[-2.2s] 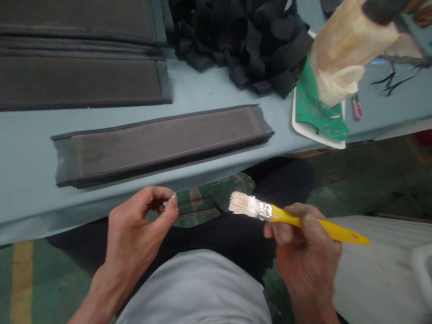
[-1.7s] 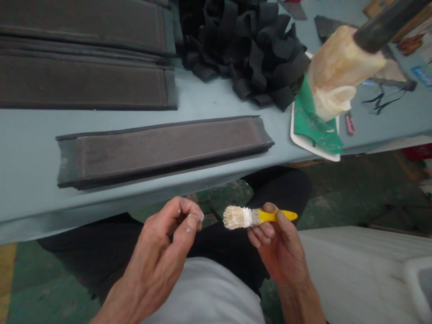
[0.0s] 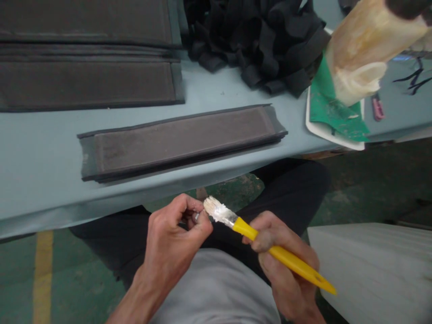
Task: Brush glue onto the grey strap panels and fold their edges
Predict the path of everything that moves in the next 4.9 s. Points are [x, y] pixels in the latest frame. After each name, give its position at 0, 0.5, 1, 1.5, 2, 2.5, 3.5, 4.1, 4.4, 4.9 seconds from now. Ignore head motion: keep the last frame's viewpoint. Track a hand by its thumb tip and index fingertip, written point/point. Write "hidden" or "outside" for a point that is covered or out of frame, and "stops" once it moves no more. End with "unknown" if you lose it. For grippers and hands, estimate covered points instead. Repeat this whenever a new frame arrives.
yellow-handled glue brush: [260, 239] [283, 245] [277, 249] [275, 254] [272, 254] [278, 251] [277, 258] [289, 235] [283, 222] [278, 215]
left hand: [202, 214]/[204, 223] [178, 215]/[179, 220] [212, 230]/[218, 233] [214, 229]/[218, 231] [209, 226]/[211, 234] [215, 235]/[222, 235] [194, 214]/[198, 226] [208, 220]/[218, 225] [205, 218]/[212, 230] [240, 223]/[234, 240]
right hand: [257, 244]/[252, 253] [292, 262]/[287, 267] [274, 255]/[273, 271] [270, 253]/[264, 273] [268, 253]/[259, 270] [270, 249]/[270, 269] [274, 257]/[274, 278] [305, 242]/[293, 242] [308, 218]/[292, 219] [286, 198]/[275, 208]

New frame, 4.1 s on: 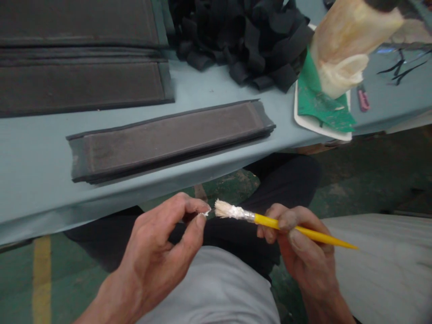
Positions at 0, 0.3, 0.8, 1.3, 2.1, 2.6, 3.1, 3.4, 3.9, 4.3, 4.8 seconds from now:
yellow-handled glue brush: [275, 223] [272, 212] [270, 207] [270, 210] [263, 204] [263, 201] [268, 198] [267, 197] [269, 194] [248, 184] [258, 189]
left hand: [197, 214]/[208, 217] [194, 211]/[201, 223] [228, 215]/[223, 231] [255, 224]/[269, 233] [258, 208]/[262, 215] [239, 202]/[223, 215] [234, 204]/[234, 212] [231, 203]/[239, 195] [223, 198]/[226, 197] [217, 185]/[212, 182] [225, 196]/[224, 196]
right hand: [290, 228]/[280, 230] [293, 206]/[280, 209] [276, 190]/[267, 201] [273, 190]/[265, 199] [267, 191]/[261, 197] [267, 193]/[265, 201] [262, 193]/[264, 197] [262, 194]/[262, 197] [262, 188]/[264, 193] [253, 176]/[254, 189] [256, 177]/[253, 184]

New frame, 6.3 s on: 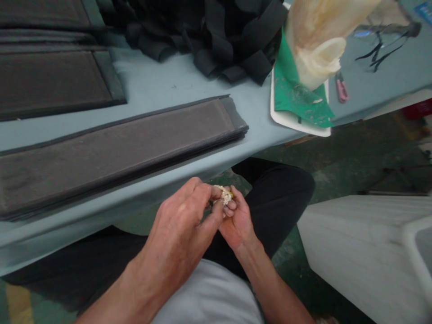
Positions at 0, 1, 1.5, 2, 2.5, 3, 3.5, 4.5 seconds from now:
yellow-handled glue brush: [227, 195] [227, 202] [224, 198] [240, 208] [244, 212] [242, 211] [243, 215] [242, 215]
left hand: [216, 201]/[220, 205] [211, 217]/[213, 219] [211, 227]/[205, 230] [209, 218]/[225, 227] [223, 227]/[232, 247] [218, 226]/[228, 238] [222, 223]/[230, 234] [215, 233]/[213, 248]
right hand: [228, 184]/[229, 195] [235, 187]/[232, 195] [228, 190]/[232, 200] [235, 194]/[234, 201] [234, 192]/[235, 201] [232, 188]/[234, 200] [238, 187]/[238, 202] [237, 191]/[242, 209]

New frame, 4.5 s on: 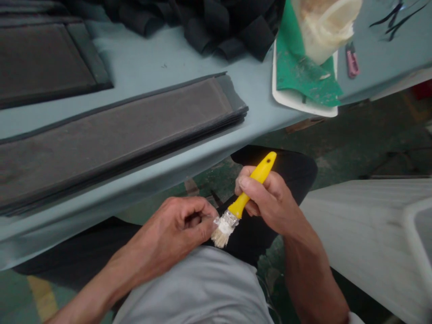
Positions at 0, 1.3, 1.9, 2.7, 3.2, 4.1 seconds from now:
yellow-handled glue brush: [242, 202] [248, 200] [239, 201] [232, 198] [234, 203] hidden
left hand: [214, 221]/[213, 235] [208, 208]/[210, 220] [219, 222]/[222, 230] [204, 223]/[201, 225] [210, 215]/[205, 224] [218, 193]/[223, 199]
right hand: [236, 178]/[242, 196] [250, 168]/[250, 187] [235, 173]/[239, 194] [231, 169]/[230, 190] [245, 181]/[236, 192] unknown

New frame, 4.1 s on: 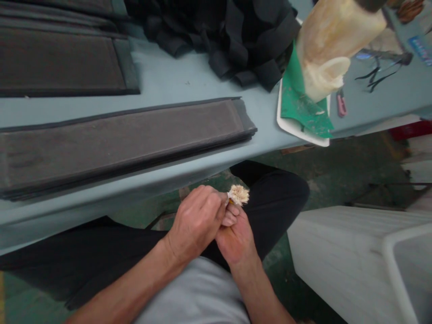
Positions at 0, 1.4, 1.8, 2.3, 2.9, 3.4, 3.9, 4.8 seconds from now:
yellow-handled glue brush: hidden [243, 203] [238, 202] [223, 199] [222, 204] [224, 201] [228, 202] [221, 203]
left hand: [223, 201]/[227, 207] [236, 200]/[237, 203] [221, 190]/[215, 201] [221, 198]/[216, 206] [220, 202]/[211, 203] [212, 198]/[212, 205] [212, 203]/[221, 203] [205, 200]/[207, 203]

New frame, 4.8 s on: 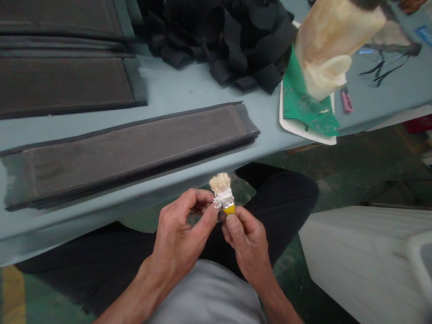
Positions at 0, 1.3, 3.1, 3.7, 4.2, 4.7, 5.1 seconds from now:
yellow-handled glue brush: [228, 206] [223, 209] hidden [219, 210] [225, 205] [230, 207] [224, 208]
left hand: [212, 203]/[214, 206] [212, 208]/[215, 210] [216, 214]/[212, 211] [205, 209]/[208, 216] [221, 217]/[224, 227] [213, 212]/[211, 219] [206, 204]/[203, 211]

